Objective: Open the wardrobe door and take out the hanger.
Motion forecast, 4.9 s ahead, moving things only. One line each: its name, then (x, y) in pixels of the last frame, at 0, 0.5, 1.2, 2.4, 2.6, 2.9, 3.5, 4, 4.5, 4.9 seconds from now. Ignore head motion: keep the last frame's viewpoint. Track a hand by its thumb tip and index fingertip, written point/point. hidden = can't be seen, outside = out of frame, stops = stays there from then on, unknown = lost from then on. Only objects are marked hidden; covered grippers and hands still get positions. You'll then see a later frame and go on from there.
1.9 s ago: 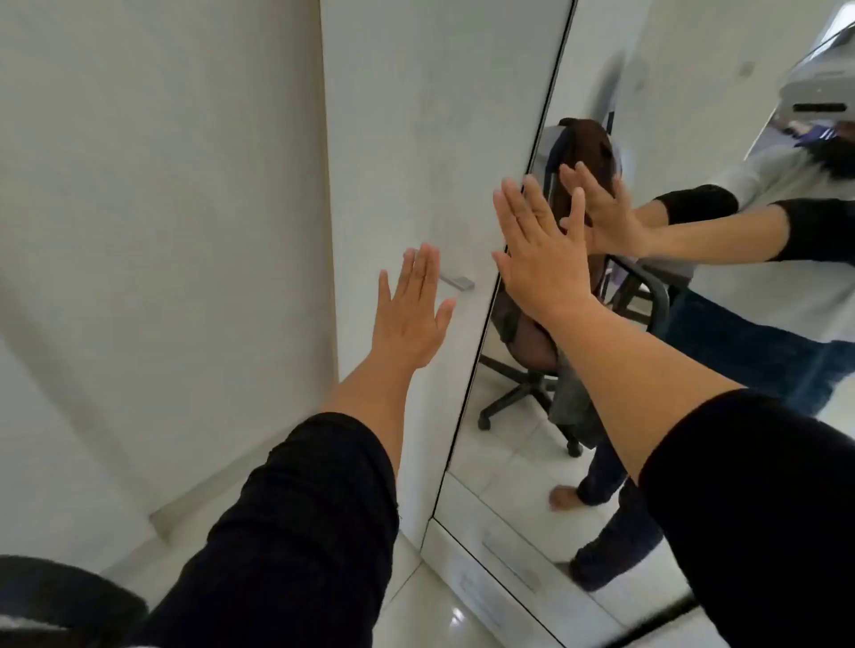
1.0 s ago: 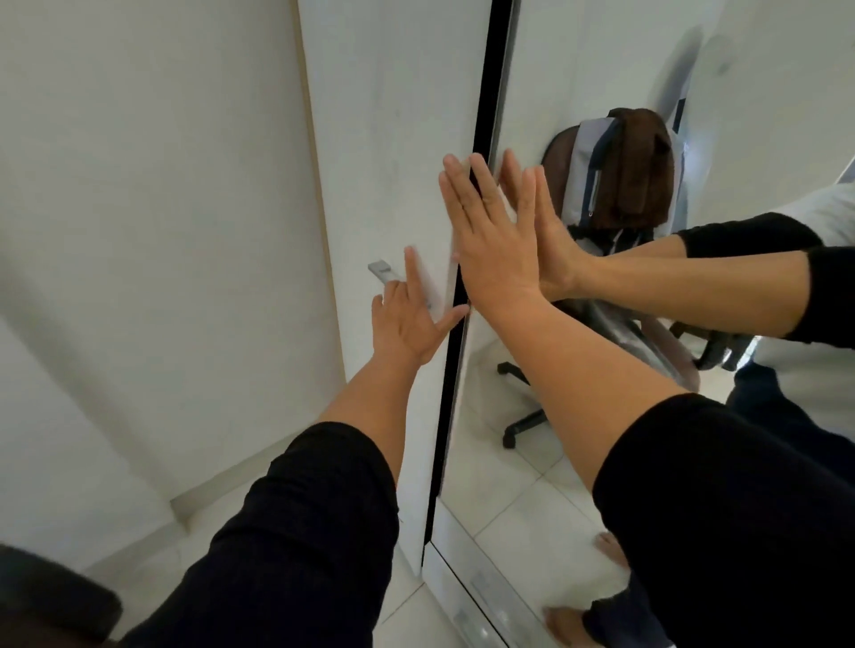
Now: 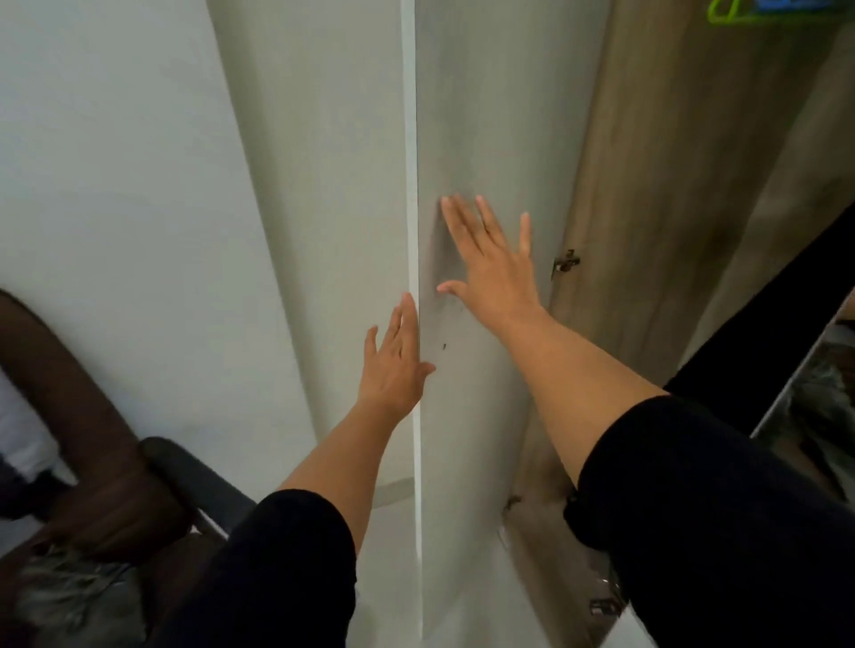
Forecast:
white wardrobe door: (488, 267) (454, 211) (456, 186) outside stops
green plastic hanger: (748, 13) (748, 13) (748, 13) (748, 13) (748, 13) outside outside outside outside outside
blue plastic hanger: (795, 5) (795, 5) (795, 5) (795, 5) (795, 5) outside outside outside outside outside
left hand: (430, 355)/(399, 295) (358, 300)/(336, 245) (365, 273)/(342, 224) outside outside outside (775, 15)/outside outside outside outside
right hand: (439, 281)/(451, 195) (387, 241)/(380, 175) (392, 225)/(397, 181) outside outside outside outside outside outside outside

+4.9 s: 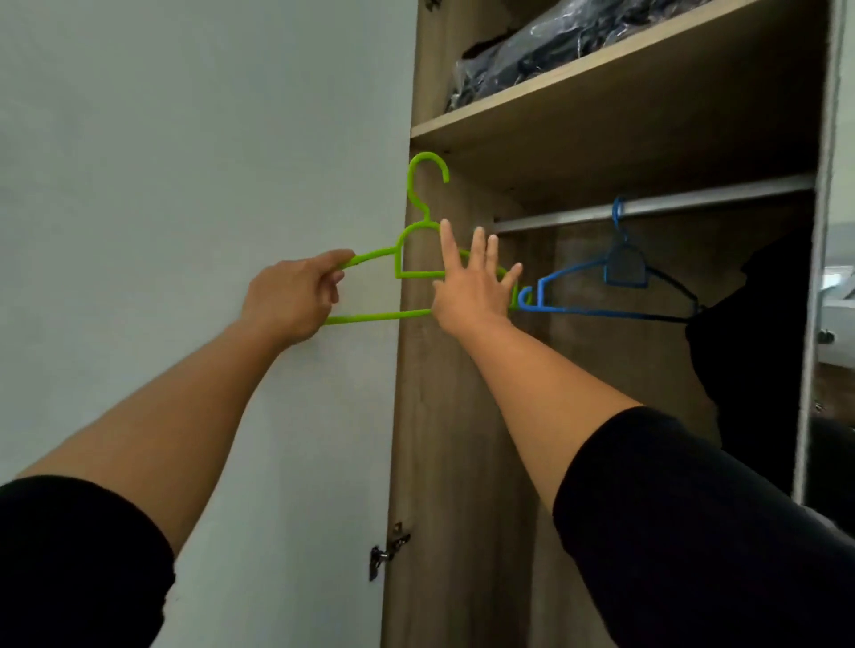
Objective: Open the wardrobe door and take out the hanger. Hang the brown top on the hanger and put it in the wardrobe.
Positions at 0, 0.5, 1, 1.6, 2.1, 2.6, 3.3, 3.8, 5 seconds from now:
green plastic hanger: (421, 267) (19, 326) hidden hidden hidden hidden hidden hidden hidden
left hand: (334, 268)/(349, 250) outside unknown
right hand: (439, 280)/(449, 220) (138, 327)/(169, 204) unknown

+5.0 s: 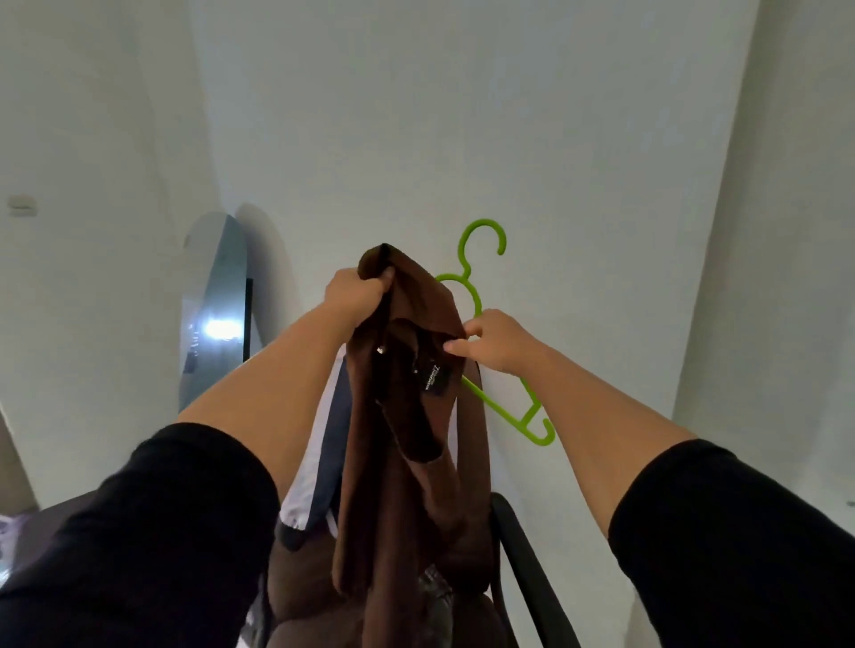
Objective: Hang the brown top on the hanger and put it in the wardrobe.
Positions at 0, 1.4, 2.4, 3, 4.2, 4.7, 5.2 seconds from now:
green plastic hanger: (462, 307) (429, 328) (453, 329) (441, 327) (366, 296) (390, 270) (401, 299)
brown long-sleeved top: (407, 441) (353, 520) (354, 522) (370, 476) (342, 488) (364, 481) (388, 492)
left hand: (390, 269)/(381, 281) (316, 308)/(313, 323) (350, 305)/(351, 313) (443, 262)/(442, 265) (350, 242)/(340, 263) (405, 262)/(388, 282) (363, 263)/(356, 280)
right hand: (442, 348)/(462, 357) (454, 311)/(444, 304) (487, 306)/(472, 321) (451, 303)/(444, 317) (495, 381)/(489, 371) (394, 307)/(396, 302) (469, 295)/(461, 281)

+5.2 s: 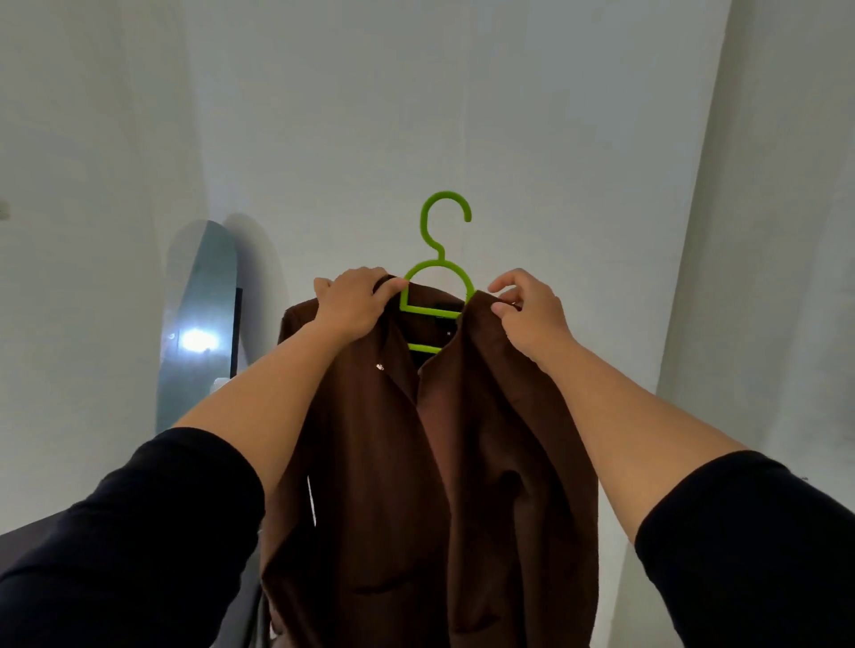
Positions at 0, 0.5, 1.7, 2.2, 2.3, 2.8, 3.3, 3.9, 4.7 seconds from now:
green plastic hanger: (434, 305) (540, 296) outside outside outside outside hidden hidden hidden
brown long-sleeved top: (434, 474) (522, 485) outside outside outside outside outside outside outside
left hand: (401, 272)/(389, 287) (492, 265)/(486, 282) outside outside outside outside outside outside outside
right hand: (496, 301)/(490, 289) (654, 298)/(641, 289) outside outside outside unknown

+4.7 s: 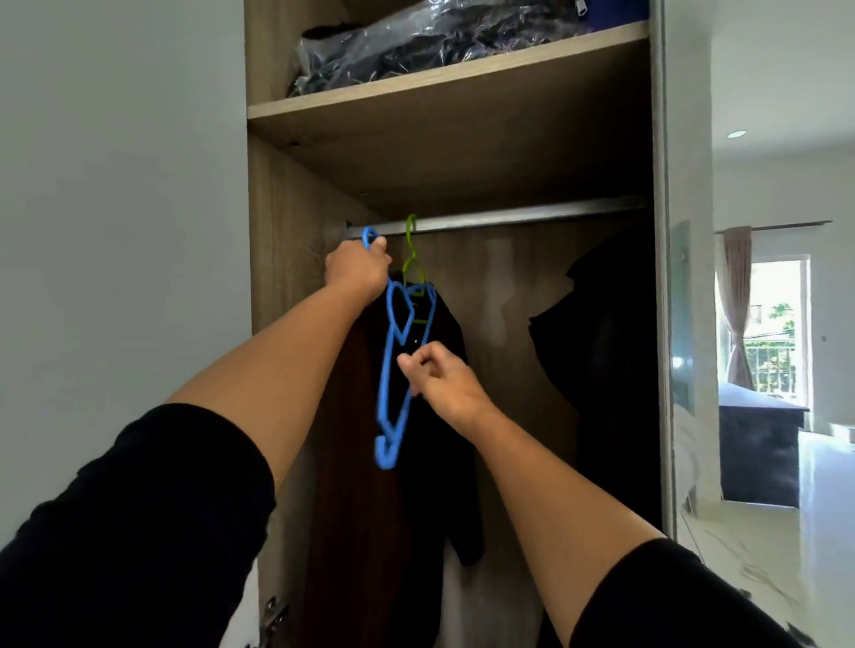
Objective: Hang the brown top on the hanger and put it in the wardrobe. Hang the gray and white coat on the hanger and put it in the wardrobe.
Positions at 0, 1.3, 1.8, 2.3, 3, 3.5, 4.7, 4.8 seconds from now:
blue plastic hanger: (401, 327) outside hidden hidden hidden hidden hidden hidden
right hand: (398, 358)/(408, 372) outside unknown

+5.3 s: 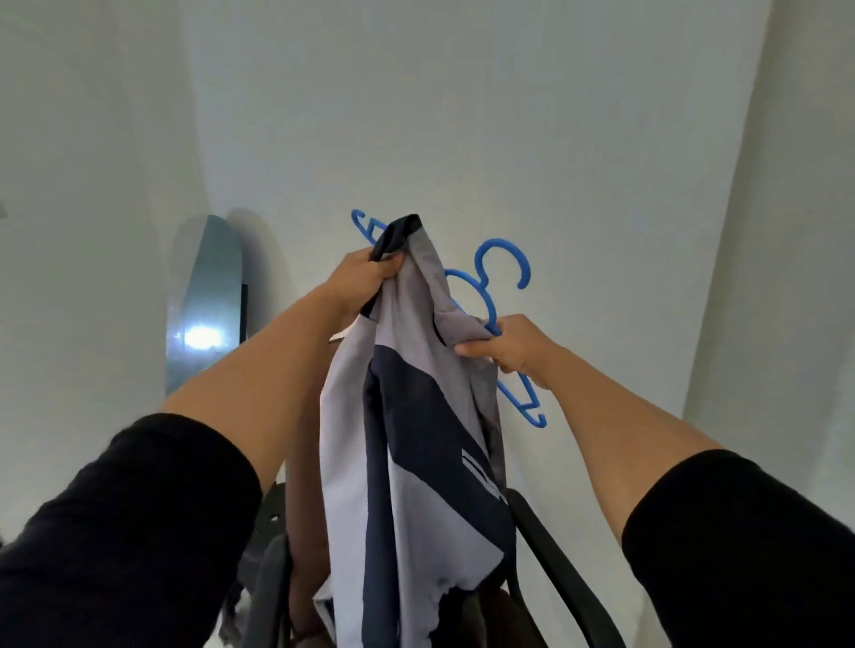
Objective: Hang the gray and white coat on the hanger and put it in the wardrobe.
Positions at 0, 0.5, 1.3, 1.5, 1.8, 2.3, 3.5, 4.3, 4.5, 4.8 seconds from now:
blue plastic hanger: (468, 301) (446, 262) (450, 245) (443, 195) (459, 251) (508, 310) (436, 322) (412, 333) (413, 319) (423, 320)
gray and white coat: (407, 441) (422, 469) (391, 453) (403, 445) (398, 465) (361, 489) (375, 466) (396, 462) (405, 455) (405, 456)
left hand: (402, 256)/(409, 261) (450, 329)/(428, 314) (362, 297)/(374, 269) (413, 286)/(416, 270) (398, 300)/(403, 299) (347, 312)/(363, 307) (429, 281)/(443, 279) (385, 292)/(405, 284) (384, 277)/(401, 266) (418, 270)/(410, 279)
right hand: (460, 346)/(470, 347) (453, 293)/(462, 304) (459, 281)/(469, 285) (453, 235)/(462, 239) (457, 265)/(465, 279) (524, 289)/(516, 318) (495, 307)/(482, 324) (484, 305)/(490, 322) (458, 341)/(495, 332) (473, 339)/(504, 336)

